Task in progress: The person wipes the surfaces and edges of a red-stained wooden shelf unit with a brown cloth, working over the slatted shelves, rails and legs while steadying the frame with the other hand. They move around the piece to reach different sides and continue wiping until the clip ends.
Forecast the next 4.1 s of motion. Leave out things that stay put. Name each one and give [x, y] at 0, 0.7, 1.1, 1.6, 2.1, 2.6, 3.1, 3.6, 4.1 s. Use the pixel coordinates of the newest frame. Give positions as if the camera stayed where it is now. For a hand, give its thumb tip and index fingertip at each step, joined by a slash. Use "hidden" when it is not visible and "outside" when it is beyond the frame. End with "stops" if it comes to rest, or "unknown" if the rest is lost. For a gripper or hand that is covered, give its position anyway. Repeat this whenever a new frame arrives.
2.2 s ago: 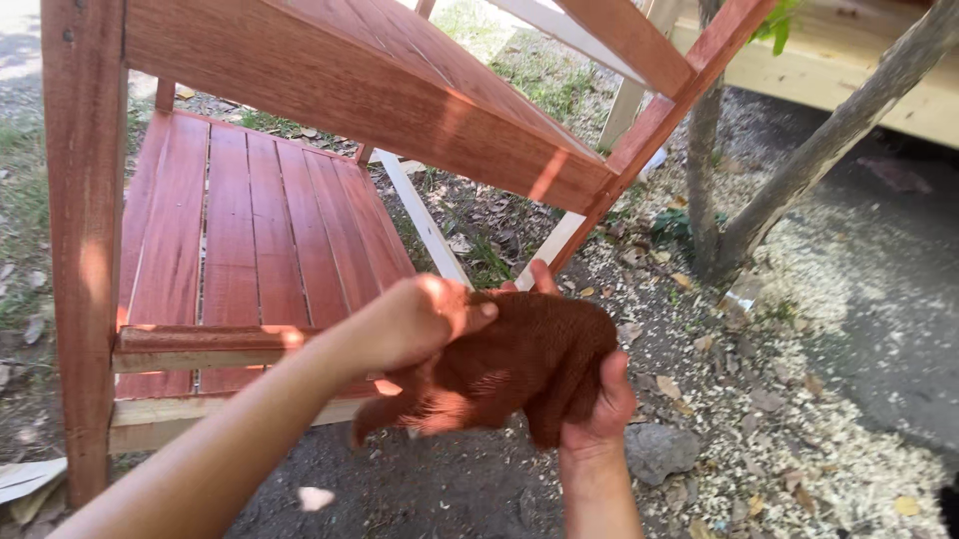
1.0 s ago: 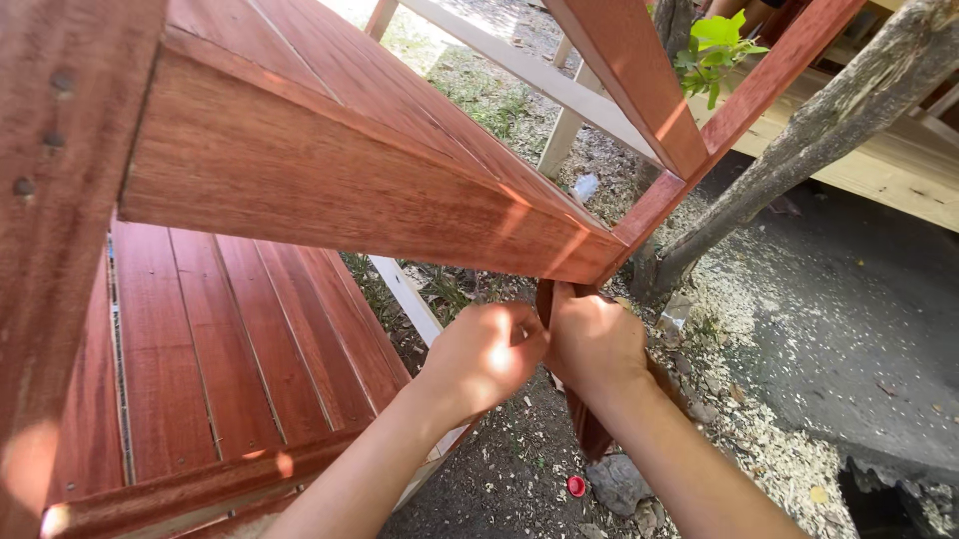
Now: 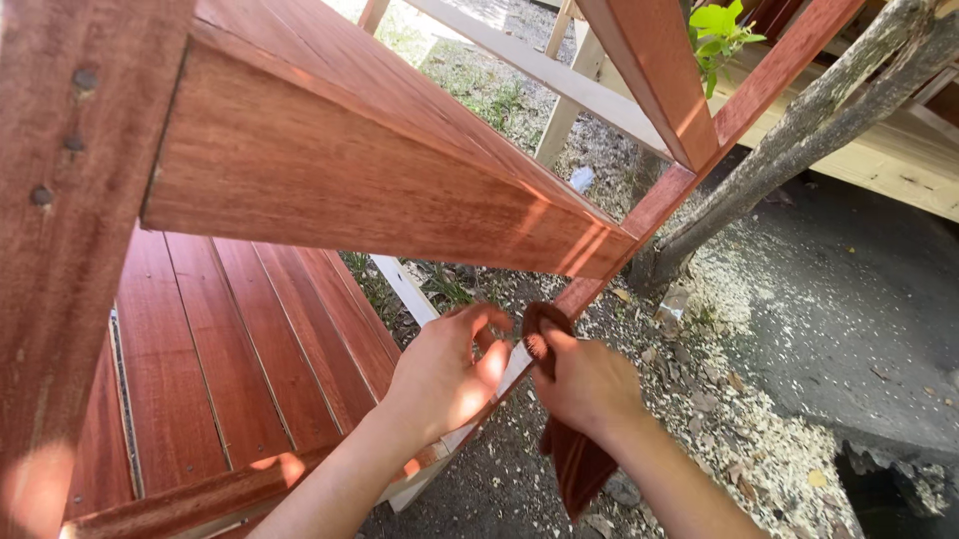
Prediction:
brown cloth: [569, 427] [605, 329] [541, 453] [510, 445] [514, 447] [501, 477] [490, 478] [588, 307] [560, 379]
left hand: [499, 354]/[501, 333] [490, 351]/[488, 320] [479, 356]/[475, 327] [476, 356]/[473, 332] [467, 359]/[466, 330] [483, 359]/[479, 329] [466, 357]/[457, 325] [484, 351]/[477, 321] [455, 371]/[450, 336]
right hand: [543, 362]/[550, 330] [594, 340]/[584, 309] [523, 420]/[515, 388] [500, 436]/[498, 393] [503, 414]/[508, 377] [479, 418]/[477, 396] [475, 418]/[477, 388] [586, 333]/[592, 278] [543, 357]/[550, 329]

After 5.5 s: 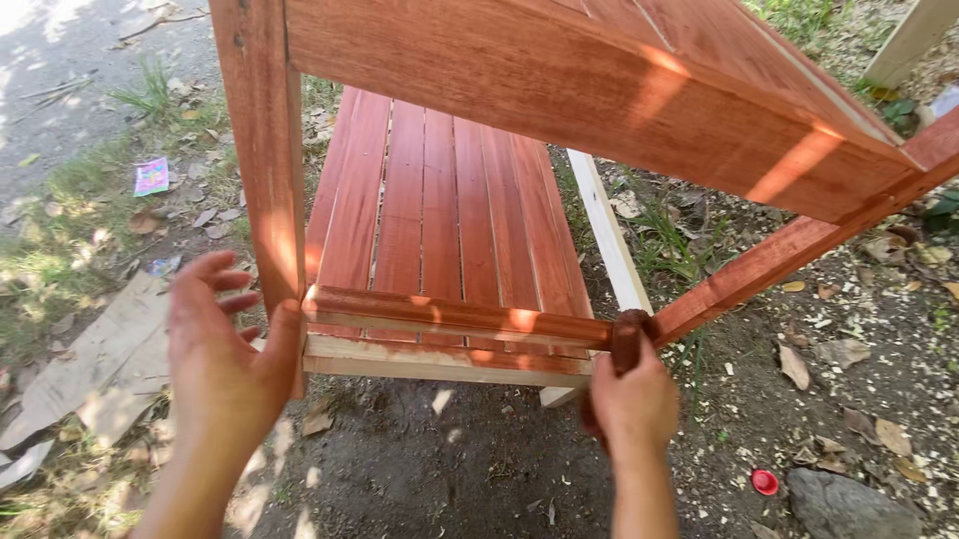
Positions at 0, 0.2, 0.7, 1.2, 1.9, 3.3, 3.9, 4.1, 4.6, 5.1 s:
brown cloth: [620, 356] [438, 356] [331, 323] [324, 320] [317, 236] [313, 268] [361, 179] [342, 257] [357, 273] [350, 308]
left hand: [290, 302]/[230, 254] [289, 307]/[267, 269] [259, 287]/[268, 266] [248, 279]/[276, 266] [248, 149]/[246, 101] [189, 219]/[193, 167] [195, 260]/[205, 218] [209, 256]/[217, 213] [225, 249]/[230, 211] [205, 226]/[207, 183]
right hand: [599, 357]/[625, 336] [417, 347]/[451, 302] [307, 344]/[340, 286] [318, 271]/[314, 270] [299, 208]/[293, 146] [310, 217]/[318, 204] [373, 230]/[365, 168] [359, 289]/[318, 228] [369, 276]/[324, 229] [350, 343]/[327, 277]

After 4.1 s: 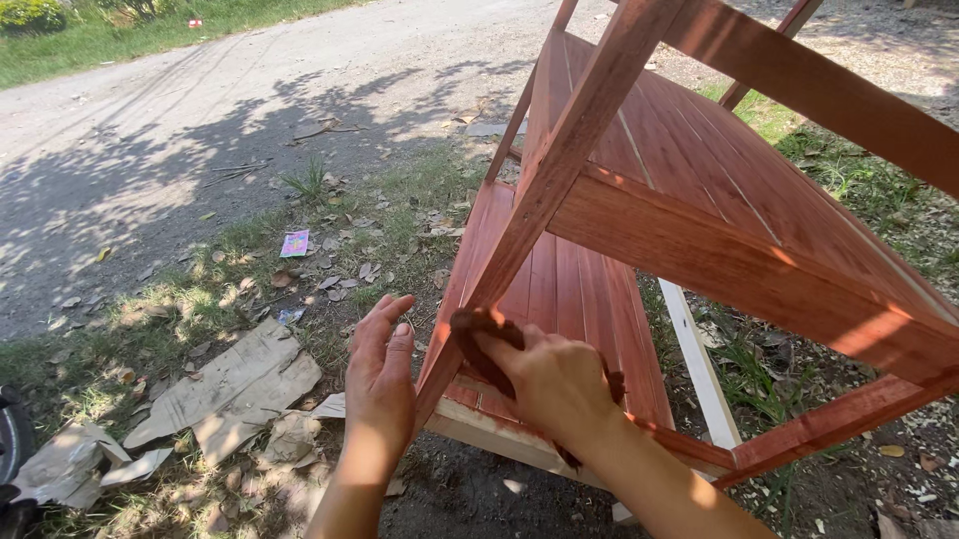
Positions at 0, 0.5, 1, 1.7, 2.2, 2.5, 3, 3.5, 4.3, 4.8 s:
brown cloth: [487, 347] [499, 363] [475, 390] [448, 411] [466, 421] [460, 436] [458, 437] [459, 436] [424, 492] [415, 455]
left hand: [404, 331]/[410, 300] [415, 327]/[419, 299] [418, 311]/[419, 281] [383, 382]/[402, 355] [371, 372]/[392, 352] [393, 378]/[413, 341] [347, 372]/[381, 335] [352, 386]/[379, 352] [392, 409]/[394, 386] [394, 409]/[402, 391]
right hand: [493, 375]/[476, 322] [506, 367]/[483, 324] [469, 420]/[462, 360] [440, 418]/[459, 376] [462, 426]/[472, 395] [439, 432]/[460, 406] [433, 451]/[453, 424] [455, 456]/[463, 410] [425, 499]/[428, 447] [412, 426]/[426, 421]

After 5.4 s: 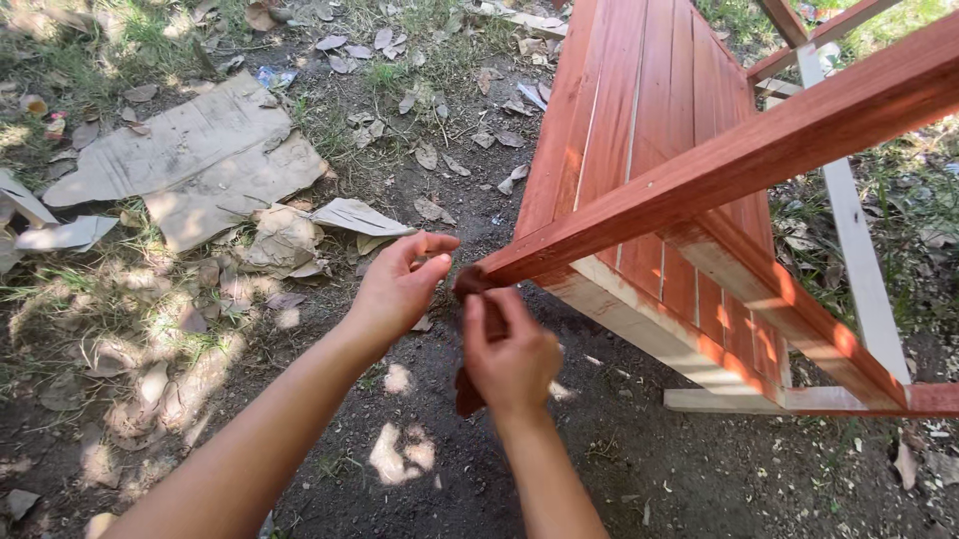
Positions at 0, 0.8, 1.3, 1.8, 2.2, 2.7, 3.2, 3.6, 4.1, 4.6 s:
brown cloth: [477, 329] [479, 363] [488, 302] [477, 305] [446, 311] [449, 316] [467, 320] [460, 310] [460, 358] [482, 371]
left hand: [445, 261]/[454, 244] [442, 351]/[478, 337] [498, 300]/[481, 258] [493, 299]/[472, 252] [440, 272]/[441, 255] [454, 283]/[444, 259] [458, 302]/[447, 271] [465, 292]/[454, 268] [459, 318]/[436, 303] [456, 338]/[461, 345]
right hand: [479, 294]/[489, 292] [531, 312]/[533, 305] [505, 304]/[527, 285] [495, 296]/[502, 304] [455, 301]/[478, 289] [464, 301]/[483, 292] [486, 313]/[504, 306] [478, 299]/[501, 283] [493, 326]/[483, 326] [533, 339]/[511, 309]

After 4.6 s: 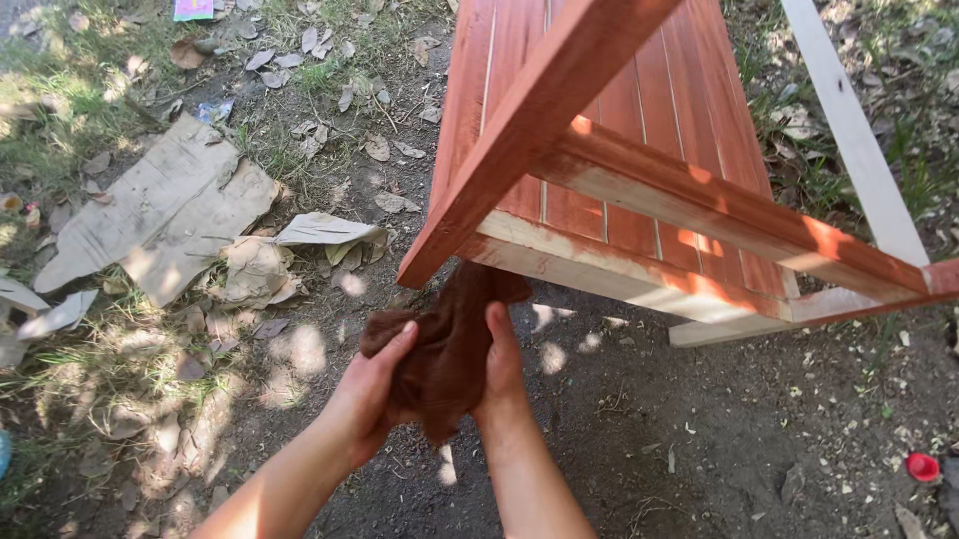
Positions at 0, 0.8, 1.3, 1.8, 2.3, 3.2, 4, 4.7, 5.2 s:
brown cloth: [447, 352] [408, 373] [409, 377] [408, 425] [402, 358] [395, 370] [420, 411] [483, 256] [444, 320]
left hand: [408, 325]/[425, 329] [376, 301]/[377, 247] [376, 296]/[380, 236] [326, 300]/[321, 243] [365, 300]/[370, 248] [368, 301]/[368, 251] [322, 285]/[323, 238] [399, 261]/[400, 204] [377, 219]/[395, 173]
right hand: [487, 307]/[466, 281] [392, 354]/[404, 299] [381, 361]/[399, 297] [386, 387]/[378, 359] [378, 351]/[383, 312] [391, 317]/[393, 310] [418, 338]/[389, 352] [441, 291]/[477, 212] [473, 236]/[458, 198]

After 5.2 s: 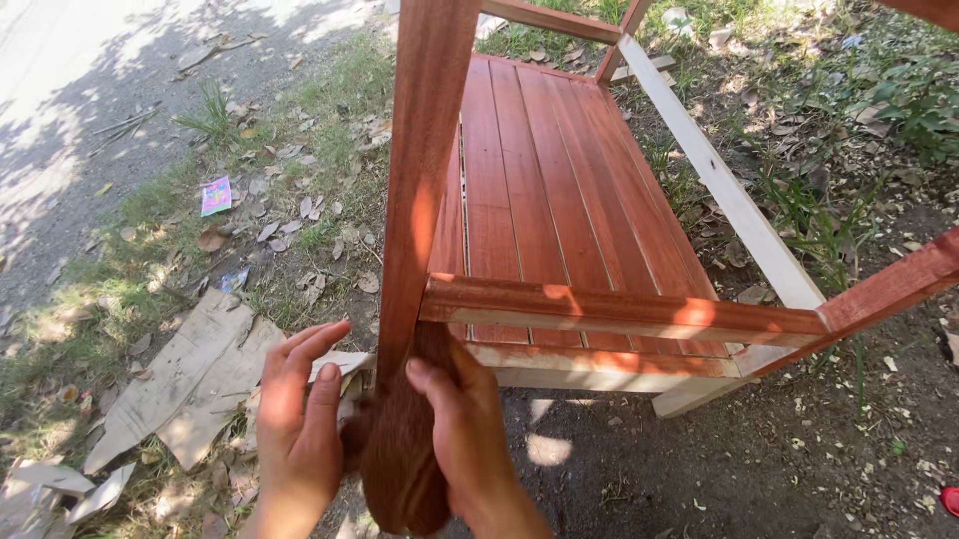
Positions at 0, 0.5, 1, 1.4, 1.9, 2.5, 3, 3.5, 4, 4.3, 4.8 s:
brown cloth: [402, 442] [402, 441] [437, 462] [384, 457] [505, 439] [650, 406] [517, 430] [414, 375] [719, 399] [659, 440] [689, 432]
left hand: [331, 365]/[342, 325] [341, 354]/[350, 316] [304, 354]/[315, 308] [304, 360]/[319, 315] [318, 346]/[334, 306] [336, 348]/[320, 296] [364, 375]/[308, 325] [334, 368]/[308, 318] [483, 427]/[493, 394] [612, 507]/[651, 469] [639, 429]/[644, 403]
right hand: [415, 361]/[400, 330] [410, 365]/[391, 355] [450, 411]/[436, 385] [400, 376]/[401, 371] [486, 371]/[490, 328] [626, 386]/[623, 370] [533, 414]/[518, 353] [410, 397]/[421, 365] [697, 396]/[702, 362] [668, 399]/[679, 352] [698, 398]/[715, 354]

